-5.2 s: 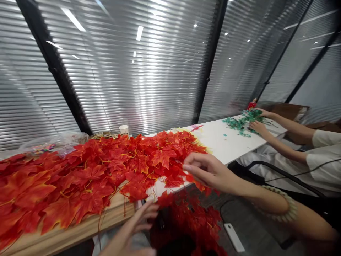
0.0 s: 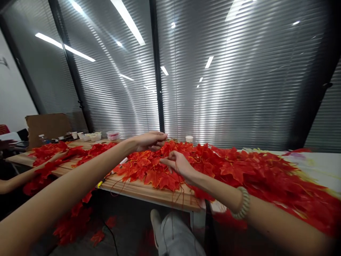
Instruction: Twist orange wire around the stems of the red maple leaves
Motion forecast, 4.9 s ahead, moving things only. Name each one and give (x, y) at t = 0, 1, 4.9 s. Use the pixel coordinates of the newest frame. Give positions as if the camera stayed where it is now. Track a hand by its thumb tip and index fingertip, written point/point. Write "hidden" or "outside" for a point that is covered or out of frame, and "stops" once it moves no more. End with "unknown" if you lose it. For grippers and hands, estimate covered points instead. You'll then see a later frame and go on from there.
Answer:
thin orange wire: (160, 153) (191, 157) (187, 178)
left hand: (169, 136)/(162, 141) (133, 166)/(135, 167) (125, 132)/(124, 132)
right hand: (159, 159)/(169, 159) (182, 154)/(182, 159) (198, 171)/(197, 178)

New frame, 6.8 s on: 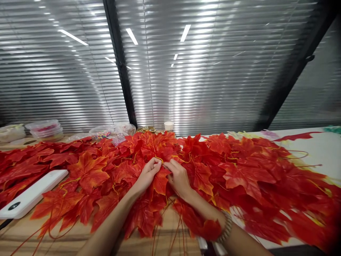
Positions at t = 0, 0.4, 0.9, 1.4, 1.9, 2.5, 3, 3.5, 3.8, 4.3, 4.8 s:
red maple leaf with yellow stem: (160, 181) (161, 181) (161, 181) (157, 180) (158, 184) (158, 185) (158, 186) (158, 188) stops
right hand: (169, 170)/(162, 168) (168, 170)/(163, 171) (169, 172)/(162, 170) (165, 166)/(167, 172) stops

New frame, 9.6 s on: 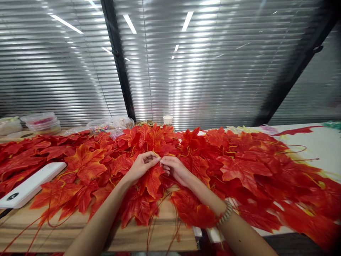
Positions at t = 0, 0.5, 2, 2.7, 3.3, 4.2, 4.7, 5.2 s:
thin orange wire: (162, 199) (162, 199) (162, 199) (162, 199) (163, 199) (163, 197) (164, 194) (164, 190)

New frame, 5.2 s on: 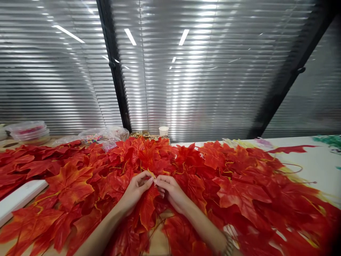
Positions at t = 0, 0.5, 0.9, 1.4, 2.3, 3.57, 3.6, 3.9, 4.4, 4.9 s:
thin orange wire: (157, 220) (156, 213) (154, 194) (158, 199) (153, 215) (155, 216) (155, 217) (154, 215) (157, 216) (157, 214)
red maple leaf with yellow stem: (147, 208) (147, 204) (146, 200) (148, 205) (144, 208) stops
right hand: (155, 181)/(159, 189) (154, 179)/(159, 188) (154, 179)/(158, 188) (155, 180)/(159, 190) (153, 180)/(156, 189) (153, 187)/(157, 193) (153, 188)/(157, 193) (153, 188)/(155, 195) (154, 191)/(156, 195) (155, 190)/(158, 194)

